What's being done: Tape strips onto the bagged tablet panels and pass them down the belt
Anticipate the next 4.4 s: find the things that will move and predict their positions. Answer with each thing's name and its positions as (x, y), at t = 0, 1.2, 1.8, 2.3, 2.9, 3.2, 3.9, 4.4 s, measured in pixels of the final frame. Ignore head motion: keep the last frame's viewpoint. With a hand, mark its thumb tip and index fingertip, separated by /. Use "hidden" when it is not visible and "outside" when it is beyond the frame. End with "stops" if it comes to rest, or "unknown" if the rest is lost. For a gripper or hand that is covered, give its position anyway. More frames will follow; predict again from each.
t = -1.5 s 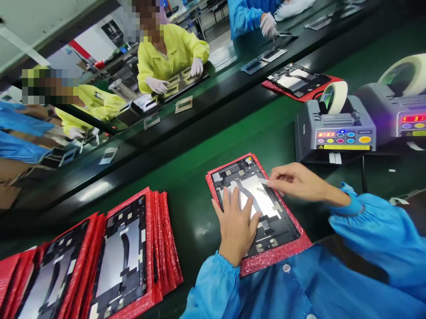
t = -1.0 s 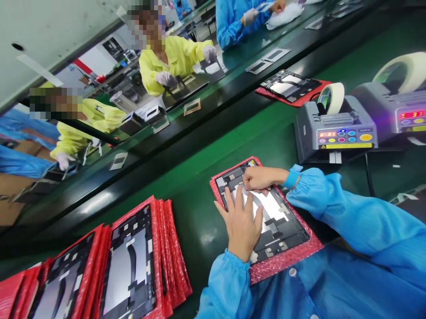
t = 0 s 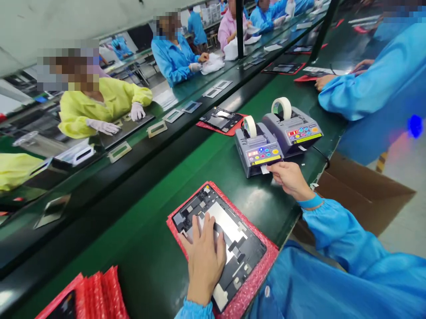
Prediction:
short white tape strip: (265, 169) (233, 209) (233, 212) stops
left hand: (219, 235)/(216, 217) (240, 233)/(240, 223) (238, 231)/(239, 217) (238, 232)/(238, 218) (238, 229)/(238, 215) (239, 227)/(238, 217) (237, 226)/(238, 217) (232, 209)/(229, 217)
right hand: (267, 167)/(276, 173) (234, 211)/(239, 214) (234, 212)/(239, 214) (234, 210)/(239, 214) (234, 211)/(239, 215) (236, 212)/(236, 214) (231, 206)/(236, 209) (233, 200)/(235, 202)

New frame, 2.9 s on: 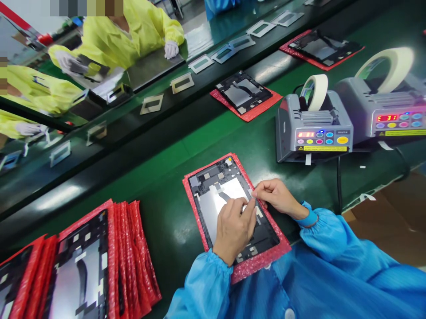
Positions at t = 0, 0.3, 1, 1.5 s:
left hand: (253, 213)/(256, 199) (254, 212)/(256, 201) (253, 211)/(255, 201) (251, 191)/(245, 197)
right hand: (252, 194)/(256, 199) (255, 196)/(253, 197) (251, 188)/(255, 192) (255, 182)/(256, 185)

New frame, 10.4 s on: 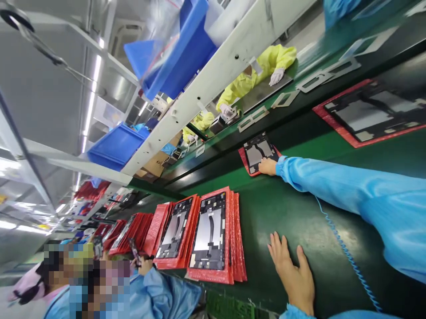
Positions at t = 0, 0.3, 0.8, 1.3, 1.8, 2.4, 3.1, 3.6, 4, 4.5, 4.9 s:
black and silver tablet panel: (260, 153) (262, 154) (263, 149) (264, 146) (266, 156) (322, 237) (344, 230) (352, 236) (347, 237) (351, 248) (351, 248)
red bubble bag: (257, 161) (260, 163) (271, 168) (268, 170) (302, 196) (354, 252) stops
short white tape strip: hidden hidden hidden outside outside outside outside outside (425, 233) (325, 203) (322, 202)
left hand: (304, 252)/(295, 235) (290, 242)/(288, 237) unknown
right hand: (270, 275)/(260, 258) (273, 258)/(265, 237) (275, 178)/(275, 180) (271, 182)/(270, 178) (308, 221)/(303, 214) outside outside outside outside (325, 208)/(339, 212) (329, 208)/(336, 212)

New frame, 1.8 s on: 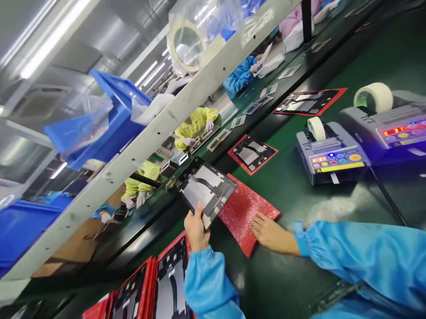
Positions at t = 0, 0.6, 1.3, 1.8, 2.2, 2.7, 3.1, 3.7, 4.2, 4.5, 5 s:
black and silver tablet panel: (206, 191) (259, 237) (269, 228) (274, 231) (275, 232) (278, 240) stops
red bubble bag: (246, 213) (281, 242) stops
short white tape strip: (334, 178) (334, 178) (334, 177) (303, 207) (299, 209) (259, 212) (258, 211) (259, 208) hidden hidden hidden
short white tape strip: hidden hidden hidden (339, 175) (339, 175) (339, 175) (339, 175) (339, 175) (339, 175) (337, 175) (306, 210)
left hand: (202, 202)/(202, 202) (259, 250)/(254, 240) (266, 242)/(262, 233) (270, 249)/(263, 237) (264, 248)/(263, 247) (275, 233)/(268, 219) (274, 233)/(270, 220) (274, 231)/(271, 218) (278, 240)/(271, 221) (278, 239)/(270, 221) (286, 238)/(282, 225)
right hand: (256, 233)/(252, 228) (336, 234)/(330, 227) (340, 178)/(339, 179) (307, 216)/(308, 212) (302, 211)/(308, 215) (260, 216)/(268, 215) (263, 214)/(267, 216) (260, 206)/(264, 207) (350, 169)/(361, 177) (339, 172)/(354, 181) (308, 209)/(316, 214)

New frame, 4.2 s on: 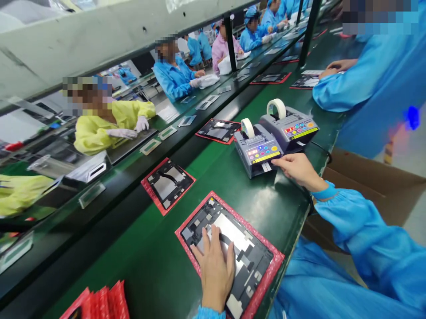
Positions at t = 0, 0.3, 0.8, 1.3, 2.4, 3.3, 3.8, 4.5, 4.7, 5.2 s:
tablet panel on red bubble bag: (168, 184) (168, 184) (168, 184) (168, 184) (168, 184) (168, 184) (159, 193) (151, 203) (179, 210) (229, 252)
short white tape strip: (266, 167) (267, 167) (249, 204) (237, 220) (238, 221) (238, 221) hidden hidden hidden hidden
left hand: (230, 246)/(221, 227) (229, 245)/(220, 227) (236, 242)/(231, 228) (242, 239)/(241, 227) (245, 238)/(243, 226) (238, 220)/(240, 233) unknown
right hand: (274, 161)/(280, 167) (268, 164)/(277, 170) (251, 202)/(257, 206) (239, 219)/(245, 223) (240, 216)/(244, 221) (243, 212)/(244, 218) (239, 203)/(240, 210) (236, 200)/(236, 203) (231, 196)/(228, 201) (263, 247)/(279, 258)

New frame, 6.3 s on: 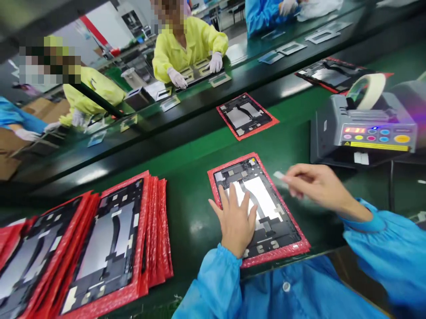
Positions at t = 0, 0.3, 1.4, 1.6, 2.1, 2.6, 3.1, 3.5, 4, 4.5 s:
short white tape strip: (280, 176) (240, 182) hidden hidden hidden (240, 183) stops
short white tape strip: (363, 159) (363, 159) (363, 159) (363, 159) (337, 178) (277, 189) stops
left hand: (255, 207)/(250, 192) (252, 205)/(248, 190) (248, 204)/(253, 188) (248, 204)/(252, 187) (250, 204)/(253, 188) (270, 209)/(274, 199) (269, 209)/(275, 198) (272, 208)/(277, 196) (276, 206)/(278, 196) (278, 210)/(279, 197)
right hand: (283, 181)/(286, 185) (245, 184)/(250, 186) (375, 156)/(370, 162) (374, 154)/(375, 168) (334, 173)/(341, 183) (278, 191)/(283, 195) (278, 191)/(281, 197) (277, 191)/(279, 197) (275, 186)/(278, 190) (275, 186)/(277, 189)

